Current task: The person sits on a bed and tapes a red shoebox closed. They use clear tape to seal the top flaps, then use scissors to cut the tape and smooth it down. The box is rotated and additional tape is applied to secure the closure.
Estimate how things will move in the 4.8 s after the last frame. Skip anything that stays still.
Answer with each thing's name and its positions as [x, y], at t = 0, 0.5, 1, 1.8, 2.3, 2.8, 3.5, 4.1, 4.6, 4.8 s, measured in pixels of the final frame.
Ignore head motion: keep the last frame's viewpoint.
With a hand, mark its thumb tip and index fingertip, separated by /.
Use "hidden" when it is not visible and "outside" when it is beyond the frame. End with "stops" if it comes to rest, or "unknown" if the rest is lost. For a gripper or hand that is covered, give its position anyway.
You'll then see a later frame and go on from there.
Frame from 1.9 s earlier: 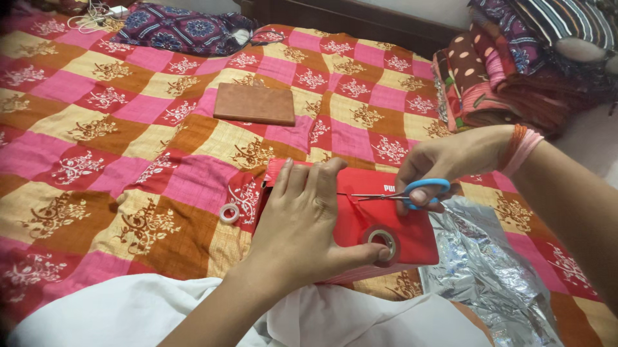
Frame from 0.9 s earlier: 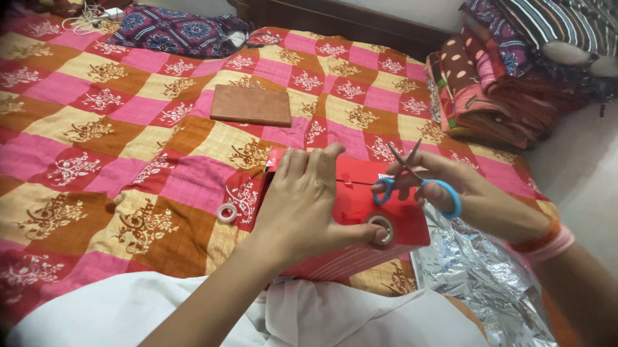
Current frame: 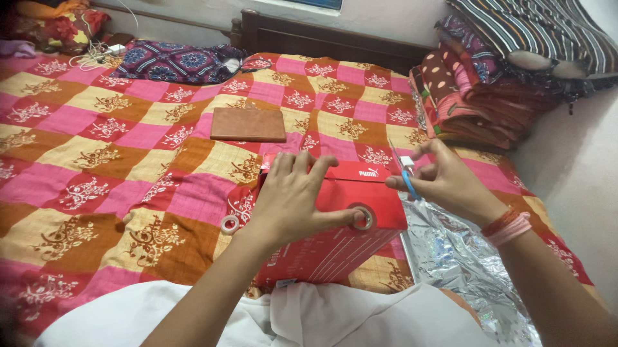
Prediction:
red Puma shoebox: [333, 217] [337, 218] [346, 217] [322, 210] [319, 212] [322, 213] [326, 214] [330, 219] stops
blue-handled scissors: [406, 175] [383, 254] [388, 248] stops
red tape roll: [360, 219] [357, 208] [364, 190] hidden hidden hidden hidden hidden [232, 239] hidden
left hand: [358, 221]/[327, 161] [357, 214]/[352, 203] [359, 211]/[353, 197] [237, 216]/[227, 218] [223, 182]/[215, 176] [313, 183]/[322, 156] [322, 170]/[329, 167] [330, 202]/[312, 193] [331, 245]/[331, 184] [335, 239]/[326, 167]
right hand: [395, 185]/[414, 162] [375, 252]/[377, 241] [421, 176]/[420, 171] [330, 211]/[337, 167] [330, 205]/[351, 153] [339, 194]/[369, 139] [357, 179]/[375, 133] [356, 180]/[367, 128] [350, 184]/[364, 132] [351, 189]/[361, 137]

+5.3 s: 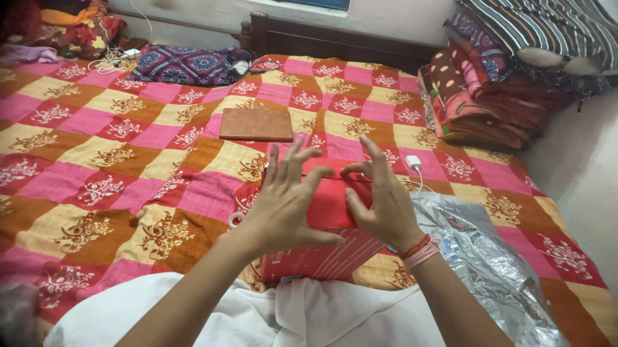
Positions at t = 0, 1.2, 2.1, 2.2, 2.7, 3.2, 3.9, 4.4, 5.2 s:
red Puma shoebox: [330, 217] [327, 224] [318, 228] [319, 227] [318, 229] [318, 231] [318, 229] [319, 233] [319, 234]
left hand: [338, 243]/[331, 163] [329, 239]/[341, 172] [330, 247]/[329, 185] [335, 246]/[329, 182] [357, 265]/[347, 209] [345, 250]/[328, 208] [306, 251]/[307, 194] [293, 203]/[288, 168] [258, 235]/[264, 186]
right hand: [350, 191]/[365, 136] [397, 242]/[444, 177] [339, 220]/[360, 172] [343, 214]/[365, 169] [362, 204]/[367, 170] [358, 214]/[362, 184] [315, 248]/[337, 186] [319, 248]/[338, 188] [276, 239]/[298, 169]

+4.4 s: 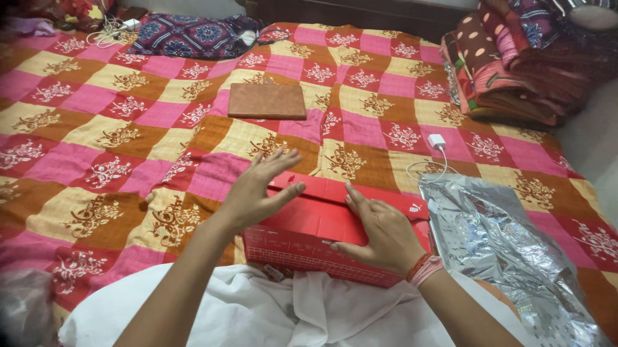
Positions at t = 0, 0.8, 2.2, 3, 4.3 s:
red tape roll: hidden hidden [320, 187] [343, 179] [349, 224]
left hand: [304, 199]/[298, 159] [268, 230]/[273, 177] [317, 181]/[318, 175] [330, 191]/[326, 181] [329, 185]/[326, 182]
right hand: [334, 246]/[354, 181] [287, 236]/[310, 160] [337, 193]/[360, 160] [353, 179]/[380, 164] [350, 219]/[362, 165]

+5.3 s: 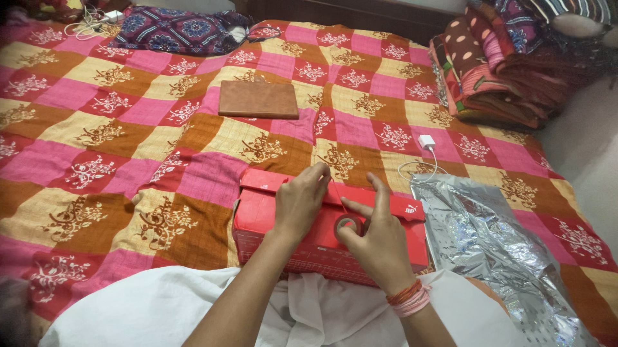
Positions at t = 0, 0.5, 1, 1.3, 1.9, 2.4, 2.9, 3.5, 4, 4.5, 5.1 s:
red tape roll: [349, 228] hidden hidden hidden hidden hidden [345, 234] [345, 236] [333, 235] [330, 235] [333, 228]
left hand: [329, 177]/[325, 177] [326, 179]/[322, 179] [320, 181]/[322, 172] [336, 189]/[324, 169] [326, 195]/[320, 183] [318, 188]/[328, 183] [326, 206]/[329, 199] [331, 213]/[331, 198] [332, 213]/[331, 197] [331, 213]/[333, 198] [332, 219]/[331, 198]
right hand: [347, 227]/[372, 177] [344, 230]/[343, 173] [343, 227]/[343, 165] [343, 227]/[346, 163] [344, 228]/[348, 164] [343, 230]/[349, 165] [346, 239]/[356, 180] [342, 246]/[349, 186] [322, 263]/[348, 195] [398, 216]/[415, 183] [412, 227]/[408, 221]

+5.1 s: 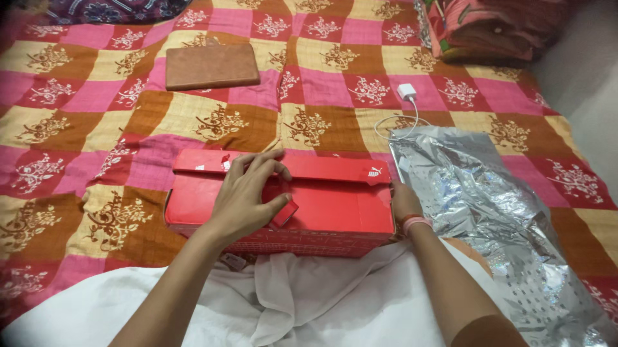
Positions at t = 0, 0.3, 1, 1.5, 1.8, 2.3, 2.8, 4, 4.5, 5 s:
red Puma shoebox: [282, 202] [278, 198] [281, 196] [278, 196] [281, 201] [280, 214] [278, 215] [279, 207] stops
blue-handled scissors: hidden hidden [382, 188] [392, 160] [360, 155] [281, 188] [292, 193] [343, 198] [324, 211] [311, 214]
red tape roll: [284, 213] [285, 209] [294, 205] [295, 205] [290, 226] stops
left hand: [287, 201]/[283, 178] [284, 202]/[281, 177] [286, 202]/[283, 177] [286, 202]/[283, 177] [281, 201]/[286, 176] [288, 189]/[287, 167] [289, 202]/[286, 172] [312, 255]/[287, 204] [313, 257]/[268, 180] [311, 257]/[267, 183]
right hand: [393, 191]/[389, 185] [384, 194]/[385, 180] [386, 193]/[395, 184] [394, 166]/[399, 159] [368, 160]/[378, 136] [298, 187]/[294, 169] [304, 183]/[293, 174] [342, 205]/[347, 191] [321, 215]/[329, 190] [309, 222]/[315, 191]

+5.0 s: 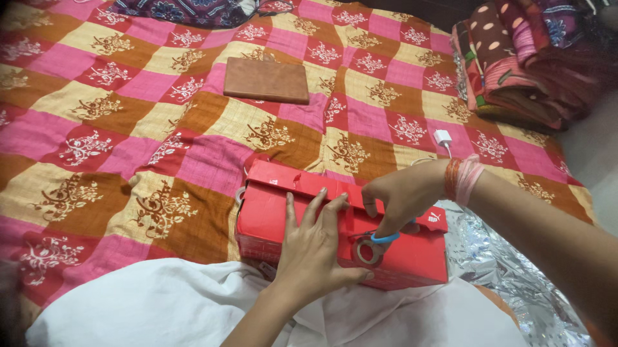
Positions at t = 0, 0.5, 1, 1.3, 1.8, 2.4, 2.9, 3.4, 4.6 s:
red Puma shoebox: [342, 225] [342, 225] [342, 226] [345, 225] [355, 223] [354, 222] [352, 220] [345, 221] [349, 228]
blue-handled scissors: [377, 236] [384, 234] [409, 221] [412, 233] [418, 235] [396, 237] [414, 256] [386, 287] [380, 333]
red tape roll: [367, 252] [367, 252] [367, 249] [363, 238] [346, 215] [362, 249] [361, 262] [356, 273] [355, 252]
left hand: [368, 277]/[337, 199] [369, 275]/[338, 199] [366, 273]/[360, 245] [358, 245]/[351, 237] [316, 209]/[335, 205] [342, 269]/[342, 258] [342, 278]/[339, 268] [345, 284]/[343, 268] [329, 250]/[328, 248]
right hand: [380, 245]/[377, 215] [386, 244]/[378, 214] [405, 233]/[412, 219] [406, 238]/[404, 237] [405, 236]/[400, 236] [382, 236]/[377, 238] [399, 268]/[408, 245] [385, 312]/[385, 300] [383, 238]/[377, 219]

